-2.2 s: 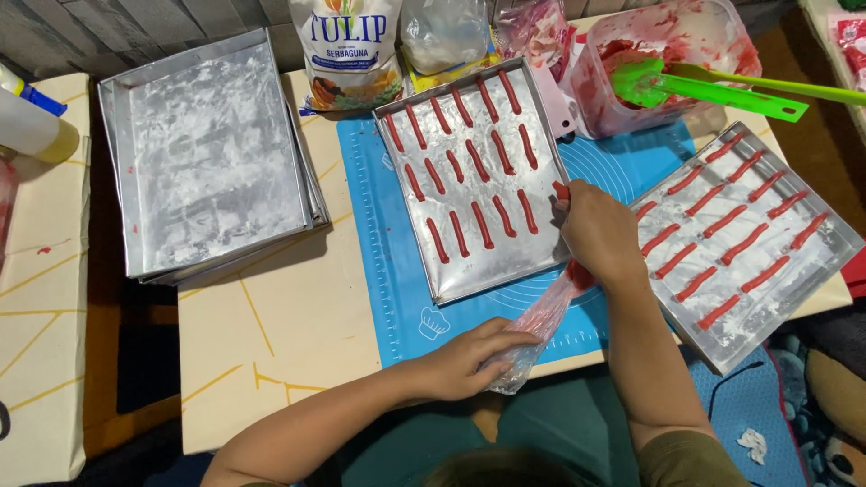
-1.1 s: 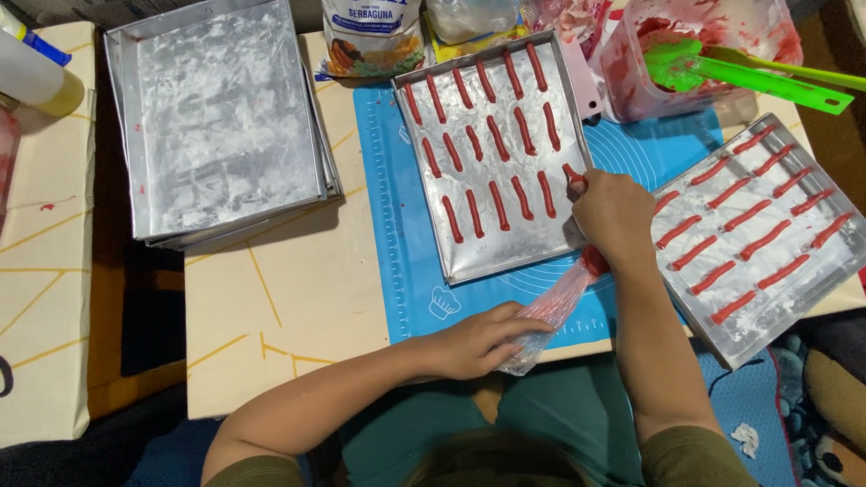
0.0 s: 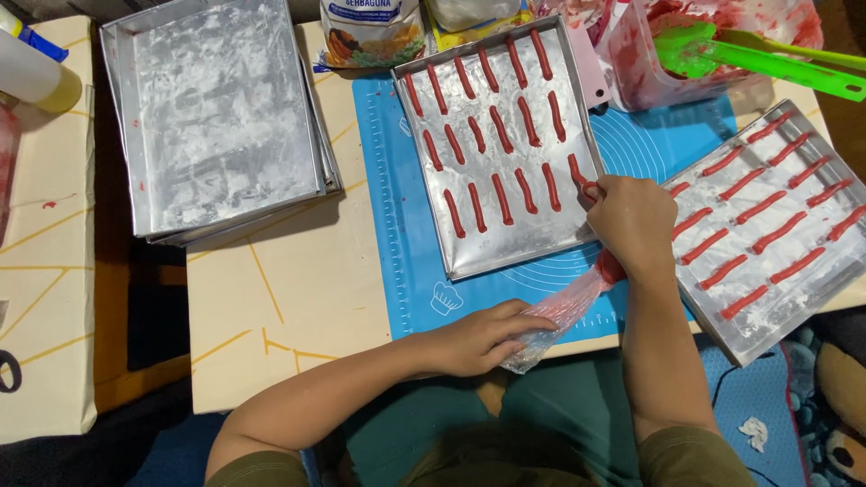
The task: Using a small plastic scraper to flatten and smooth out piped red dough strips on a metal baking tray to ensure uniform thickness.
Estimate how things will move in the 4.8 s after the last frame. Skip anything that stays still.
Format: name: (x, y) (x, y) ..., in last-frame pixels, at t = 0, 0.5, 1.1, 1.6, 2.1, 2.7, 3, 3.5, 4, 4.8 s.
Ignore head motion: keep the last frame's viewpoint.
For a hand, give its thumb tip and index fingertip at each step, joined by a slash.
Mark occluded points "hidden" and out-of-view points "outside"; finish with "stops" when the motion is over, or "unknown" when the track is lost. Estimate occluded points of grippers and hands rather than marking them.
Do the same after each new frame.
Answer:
clear piping bag with red dough: (599, 277) (605, 283) (604, 284) (609, 274) (500, 313) (357, 237) (351, 188) stops
metal baking tray with red dough strips: (502, 146) (502, 146) (502, 146) (502, 146) (502, 146) (502, 146) (502, 146) (502, 146) (493, 158) (485, 170)
pink plastic scraper: (591, 69) (591, 69) (591, 69) (591, 69) (591, 69) (591, 69) (591, 69) (591, 69) (565, 60) (656, 75)
left hand: (519, 340)/(554, 323) (521, 339)/(555, 322) (520, 338)/(555, 322) (518, 337)/(555, 314) (526, 325)/(540, 276) (385, 179)/(365, 152) (440, 243)/(441, 207) (383, 256)/(387, 246) (423, 204)/(414, 211) (408, 194)/(384, 172)
right hand: (598, 198)/(600, 193) (597, 210)/(601, 200) (597, 214)/(599, 206) (605, 202)/(604, 202) (589, 228)/(562, 243) (607, 273)/(584, 286) (747, 301)/(730, 287) (730, 177)/(702, 167) (561, 91)/(586, 85) (651, 114)/(693, 90)

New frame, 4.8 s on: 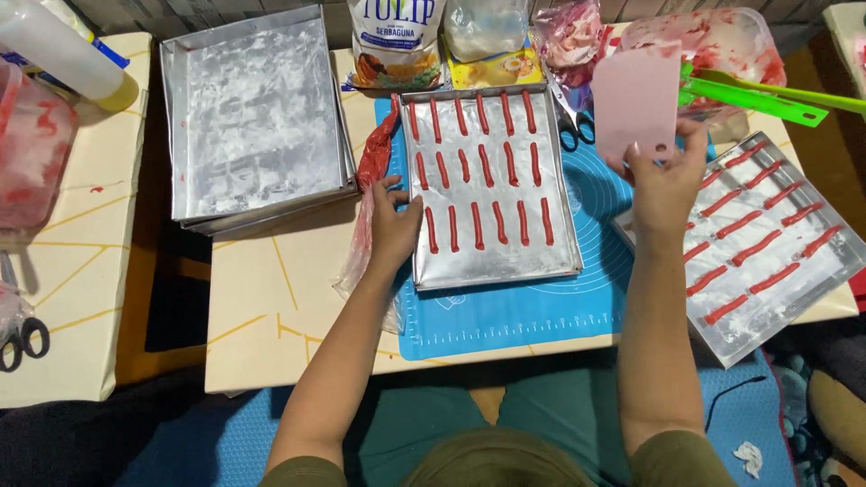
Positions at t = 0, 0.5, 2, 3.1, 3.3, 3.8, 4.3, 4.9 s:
metal baking tray with red dough strips: (489, 185) (487, 178) (488, 151) (489, 151) (488, 151) stops
pink plastic scraper: (636, 106) (609, 257) (502, 284) (504, 285) (501, 284) (522, 274) (506, 267) (505, 268)
left hand: (417, 202)/(397, 182) (410, 197)/(399, 168) (406, 203)/(393, 163) (407, 201)/(395, 162) (406, 203)/(395, 164) stops
right hand: (635, 142)/(670, 123) (585, 246)/(617, 257) (527, 302)/(503, 300) (533, 300)/(504, 302) (533, 298)/(507, 299) (521, 278)/(550, 271) (507, 275)/(531, 265) (507, 275)/(532, 264)

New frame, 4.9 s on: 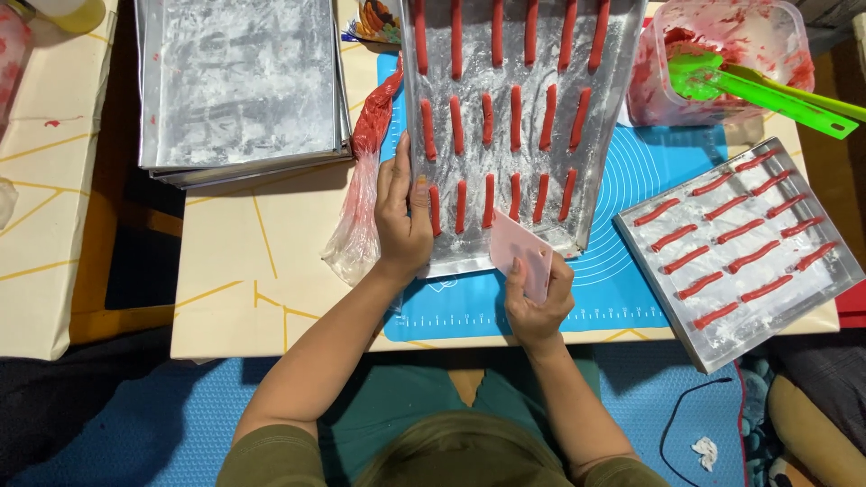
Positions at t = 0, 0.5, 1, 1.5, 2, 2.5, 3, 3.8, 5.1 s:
pink plastic scraper: (521, 253) (525, 255) (515, 255) (547, 272) (526, 261) (544, 252) (551, 260) (573, 262) (558, 241)
right hand: (516, 259)/(543, 249) (525, 257)/(555, 250) (511, 260)/(543, 250) (559, 279)/(548, 283) (538, 272)/(541, 271) (559, 259)/(558, 258) (568, 280)/(573, 264) (589, 273)/(587, 276) (560, 258)/(542, 271)

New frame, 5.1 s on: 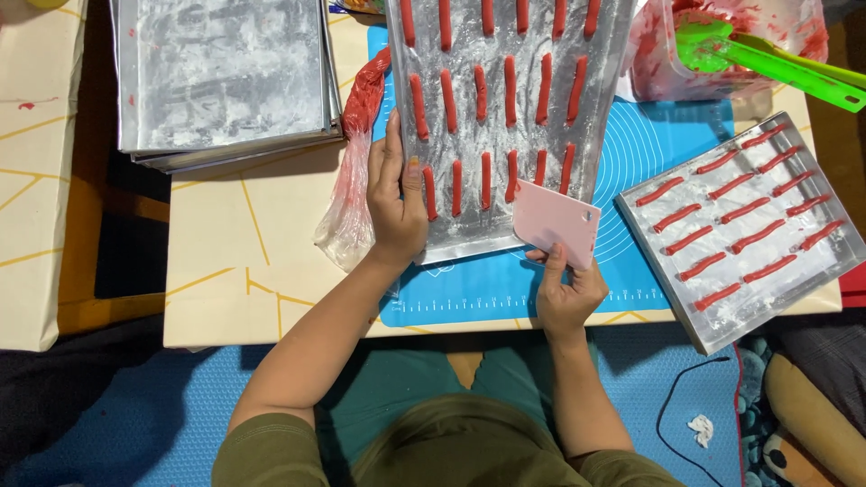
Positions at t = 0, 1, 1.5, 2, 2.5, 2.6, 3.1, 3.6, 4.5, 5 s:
pink plastic scraper: (556, 223) (563, 230) (578, 237) (565, 230) (554, 228) (552, 237) (550, 242) (553, 245) (568, 235) (557, 233)
right hand: (559, 240)/(540, 254) (570, 249)/(549, 262) (585, 260)/(570, 252) (575, 249)/(554, 259) (567, 246)/(547, 256) (572, 254)/(561, 243) (585, 252)/(568, 253) (586, 253)/(567, 257) (585, 253)/(579, 253) (575, 251)/(572, 253)

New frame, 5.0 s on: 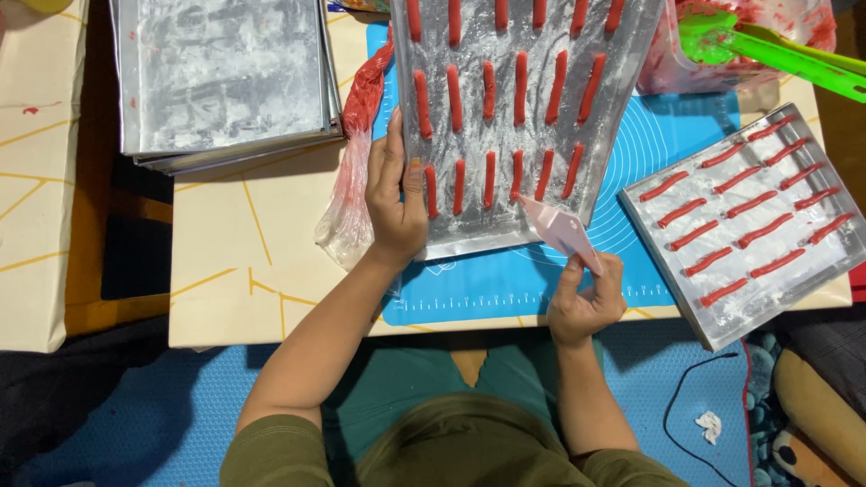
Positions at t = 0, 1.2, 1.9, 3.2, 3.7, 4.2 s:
metal baking tray with red dough strips: (511, 92) (515, 94) (517, 94) (530, 96) stops
pink plastic scraper: (560, 231) (599, 232) (582, 248) (591, 249) (588, 245) (597, 249)
left hand: (413, 159)/(398, 110) (415, 160)/(400, 112) (414, 164)/(401, 117) (429, 163)/(415, 116) stops
right hand: (579, 250)/(575, 251) (616, 256)/(616, 257) (579, 302)/(593, 263) (584, 302)/(597, 263) (582, 297)/(594, 260) (617, 290)/(607, 268)

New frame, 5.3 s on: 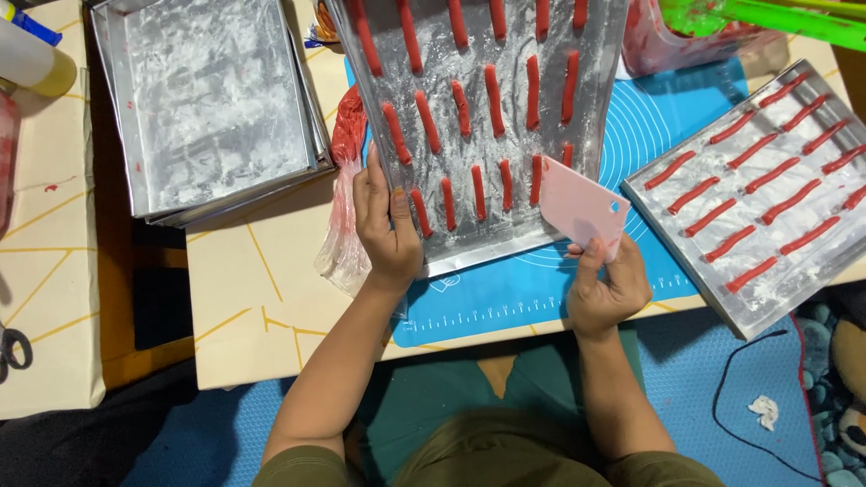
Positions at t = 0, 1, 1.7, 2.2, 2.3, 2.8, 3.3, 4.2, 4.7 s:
pink plastic scraper: (583, 207) (576, 219) (507, 276) (483, 272) (482, 272) (489, 272) (491, 271) (487, 269) (499, 249)
right hand: (601, 234)/(587, 231) (590, 248)/(579, 247) (533, 297)/(527, 288) (525, 281)/(500, 281) (524, 281)/(498, 281) (529, 283)/(505, 283) (529, 286)/(510, 281) (523, 283)/(506, 277) (525, 276)/(521, 273)

